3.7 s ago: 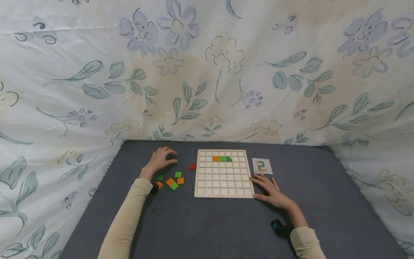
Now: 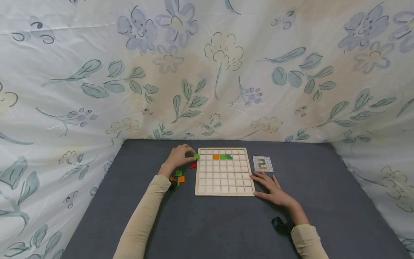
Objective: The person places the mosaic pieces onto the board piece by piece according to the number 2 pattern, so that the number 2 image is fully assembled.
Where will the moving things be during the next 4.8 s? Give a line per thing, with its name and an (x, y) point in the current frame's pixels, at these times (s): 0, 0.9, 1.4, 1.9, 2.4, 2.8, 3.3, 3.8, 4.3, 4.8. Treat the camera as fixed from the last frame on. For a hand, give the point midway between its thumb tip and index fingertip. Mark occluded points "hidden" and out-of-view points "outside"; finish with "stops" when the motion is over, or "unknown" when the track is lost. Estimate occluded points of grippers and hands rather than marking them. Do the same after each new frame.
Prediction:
light green square tile: (197, 156) (212, 157) (220, 158) (225, 159) (229, 161) stops
left hand: (197, 157) (213, 157) (220, 159) (227, 160) (230, 161) (231, 162) (231, 163) (231, 163) (228, 163) (223, 162)

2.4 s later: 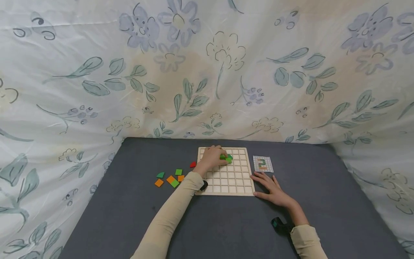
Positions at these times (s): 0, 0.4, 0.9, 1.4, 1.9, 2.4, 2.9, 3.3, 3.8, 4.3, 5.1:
left hand: (230, 161) (231, 162) (231, 162) (231, 163) (228, 163) (224, 162) (217, 161) (210, 162) (200, 164) (191, 166) (175, 168)

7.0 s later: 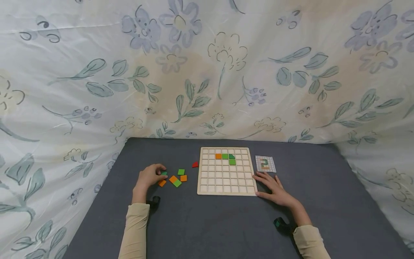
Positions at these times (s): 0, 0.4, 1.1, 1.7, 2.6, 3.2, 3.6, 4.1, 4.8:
dark green rounded corner tile: (164, 173) (164, 173) (166, 172) (174, 170) (188, 168) (198, 167) (206, 168) (215, 169) (223, 167)
left hand: (167, 174) (167, 173) (169, 172) (176, 170) (191, 168) (201, 168) (209, 169) (219, 169) (227, 168)

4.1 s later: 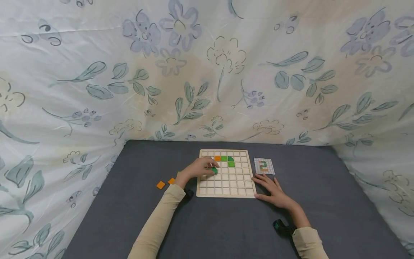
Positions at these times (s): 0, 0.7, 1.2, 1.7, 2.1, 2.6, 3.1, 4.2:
dark green rounded corner tile: (214, 170) (222, 169) (228, 169) (229, 170) (228, 170) (229, 170) stops
left hand: (218, 171) (226, 170) (231, 170) (233, 171) (229, 169) (230, 171) stops

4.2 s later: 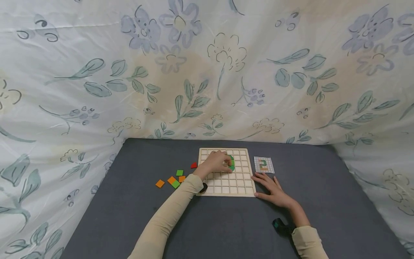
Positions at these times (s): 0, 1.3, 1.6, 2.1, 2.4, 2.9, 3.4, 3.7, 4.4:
left hand: (233, 170) (229, 169) (227, 168) (220, 168) (214, 168) (202, 169) (190, 170) (183, 171) (179, 174)

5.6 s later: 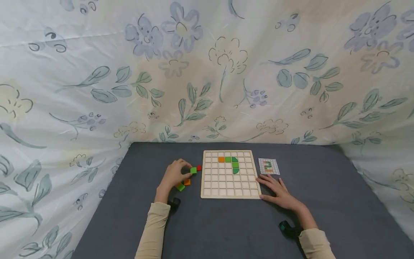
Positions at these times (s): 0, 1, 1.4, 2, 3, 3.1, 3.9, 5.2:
light green square tile: (193, 170) (208, 174) (214, 175) (220, 173) (228, 170) stops
left hand: (193, 172) (209, 175) (215, 176) (220, 174) (229, 172) (229, 172) (229, 173) (204, 173)

